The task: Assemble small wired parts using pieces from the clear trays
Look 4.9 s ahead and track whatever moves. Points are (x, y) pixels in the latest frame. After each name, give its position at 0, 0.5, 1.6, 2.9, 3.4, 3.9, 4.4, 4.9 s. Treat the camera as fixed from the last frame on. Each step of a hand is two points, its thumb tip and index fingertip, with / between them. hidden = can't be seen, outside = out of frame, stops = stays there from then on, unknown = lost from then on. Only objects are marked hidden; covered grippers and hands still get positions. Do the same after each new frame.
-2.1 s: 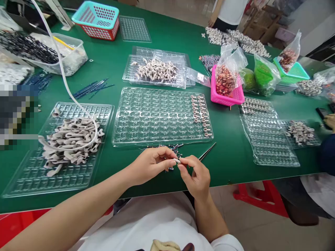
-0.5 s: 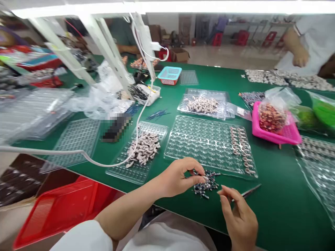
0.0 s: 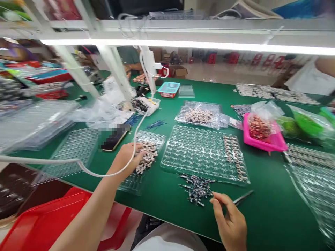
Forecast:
small white plastic shell: (229, 160) (227, 160) (207, 175) hidden hidden hidden hidden (201, 182)
left hand: (145, 152)/(143, 148) (227, 164)/(225, 164) (209, 176)/(209, 173) (208, 191)/(201, 195) (208, 189)/(201, 192) (207, 189)/(201, 193) (208, 192)/(202, 194) (207, 187)/(207, 186)
right hand: (214, 201)/(212, 195) (215, 204)/(211, 198) (209, 209)/(206, 207) (212, 200)/(213, 194) (213, 200)/(212, 197) (214, 202)/(213, 200) (213, 203)/(213, 201) (218, 201)/(217, 200)

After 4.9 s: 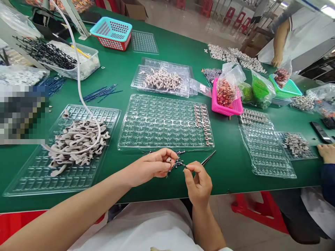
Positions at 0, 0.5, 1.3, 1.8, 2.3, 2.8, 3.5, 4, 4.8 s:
small white plastic shell: (169, 160) (175, 159) (175, 159) (174, 157) (174, 158) (176, 159) (178, 165) stops
left hand: (176, 164)/(177, 161) (176, 162)/(178, 163) (177, 160)/(176, 161) (177, 159)/(174, 160) (177, 159)/(175, 160) (175, 158)/(176, 159) (176, 164)/(180, 165) (177, 167)/(182, 167) (179, 174)/(182, 163)
right hand: (187, 171)/(186, 170) (189, 168)/(188, 167) (186, 168)/(185, 168) (188, 169)/(187, 167) (187, 168)/(186, 168) (184, 168)/(183, 167) (183, 170)/(181, 166) (183, 172)/(182, 168) (186, 170)/(185, 170)

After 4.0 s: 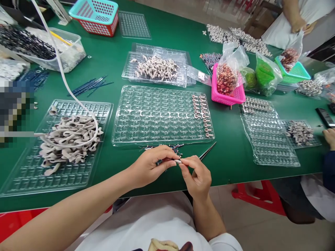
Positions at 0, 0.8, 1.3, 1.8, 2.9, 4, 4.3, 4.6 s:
small white plastic shell: (178, 162) (179, 160) (180, 157) (138, 144) hidden hidden hidden hidden
small white plastic shell: hidden hidden hidden hidden (198, 115) (171, 145) stops
left hand: (175, 161)/(180, 160) (177, 168)/(180, 156) (173, 159)/(176, 158) (128, 147)/(132, 148) (200, 117)/(196, 119) (170, 145)/(174, 148) (169, 144)/(171, 148) (171, 146)/(171, 149)
right hand: (182, 165)/(181, 162) (185, 164)/(184, 164) (186, 161)/(185, 164) (182, 165)/(182, 161) (184, 169)/(180, 166) (187, 163)/(183, 163) (179, 158)/(178, 159) (177, 158)/(175, 159)

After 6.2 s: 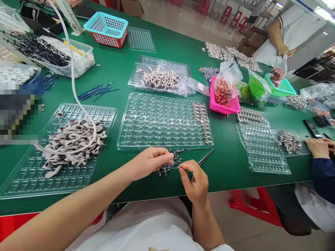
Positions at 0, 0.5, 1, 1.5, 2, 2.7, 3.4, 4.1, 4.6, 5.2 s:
small white plastic shell: hidden hidden hidden hidden hidden (175, 157) (173, 157) (174, 159) (175, 159) (178, 165)
thin dark wired component: (176, 167) (177, 168) (176, 167) (178, 167) (179, 167) (184, 160) (182, 161) (180, 163) (179, 163) hidden
left hand: (174, 155)/(171, 166) (176, 168)/(172, 171) (177, 164)/(170, 168) (177, 165)/(170, 167) (177, 165)/(171, 169) (175, 159)/(180, 159) (176, 159)/(177, 157) (175, 159)/(174, 158) (174, 159)/(177, 157) (179, 167)/(181, 164)

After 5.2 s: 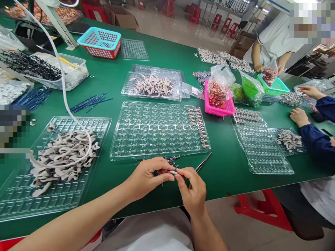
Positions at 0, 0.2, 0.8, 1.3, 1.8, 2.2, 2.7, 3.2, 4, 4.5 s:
small white plastic shell: (173, 173) (173, 174) (173, 175) (174, 175) (132, 158) hidden hidden hidden hidden hidden
small white plastic shell: hidden hidden hidden hidden hidden hidden (194, 124) (197, 124) (164, 159) (167, 161)
left hand: (174, 176)/(177, 172) (174, 177)/(177, 173) (175, 179)/(176, 175) (175, 179)/(176, 174) (135, 158)/(133, 157) (117, 139)/(117, 131) (196, 125)/(191, 123) (196, 125)/(194, 128) (166, 155)/(164, 166) (169, 160)/(170, 163)
right hand: (179, 177)/(176, 173) (179, 178)/(176, 175) (178, 179)/(176, 176) (178, 178)/(175, 176) (180, 179)/(178, 170) (178, 179)/(174, 175) (178, 182)/(174, 178) (183, 182)/(178, 177) (179, 171)/(175, 172) (184, 177)/(180, 179)

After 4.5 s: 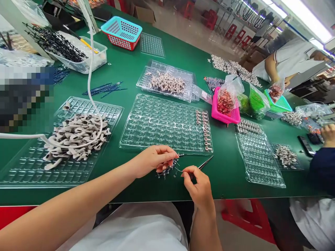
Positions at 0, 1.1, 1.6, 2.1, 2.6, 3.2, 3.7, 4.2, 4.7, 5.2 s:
small white plastic shell: (175, 156) hidden hidden hidden hidden (174, 164) (177, 160) (177, 160) (178, 162) (179, 166)
thin dark wired component: (179, 170) (179, 169) (179, 167) (179, 169) (181, 171) (183, 167) (184, 164) (183, 163) (181, 164) hidden
left hand: (177, 155)/(177, 159) (180, 168)/(174, 174) (180, 166)/(173, 171) (179, 166)/(173, 170) (179, 168)/(174, 173) (180, 166)/(181, 169) (180, 158)/(177, 159) (180, 159)/(177, 160) (179, 161)/(179, 161) (178, 165)/(179, 164)
right hand: (187, 174)/(183, 176) (183, 175)/(181, 169) (181, 174)/(181, 169) (183, 173)/(182, 172) (185, 174)/(184, 174) (189, 172)/(187, 171) (189, 171)/(188, 169) (188, 170)/(187, 169) (184, 170)/(183, 168) (181, 170)/(181, 167)

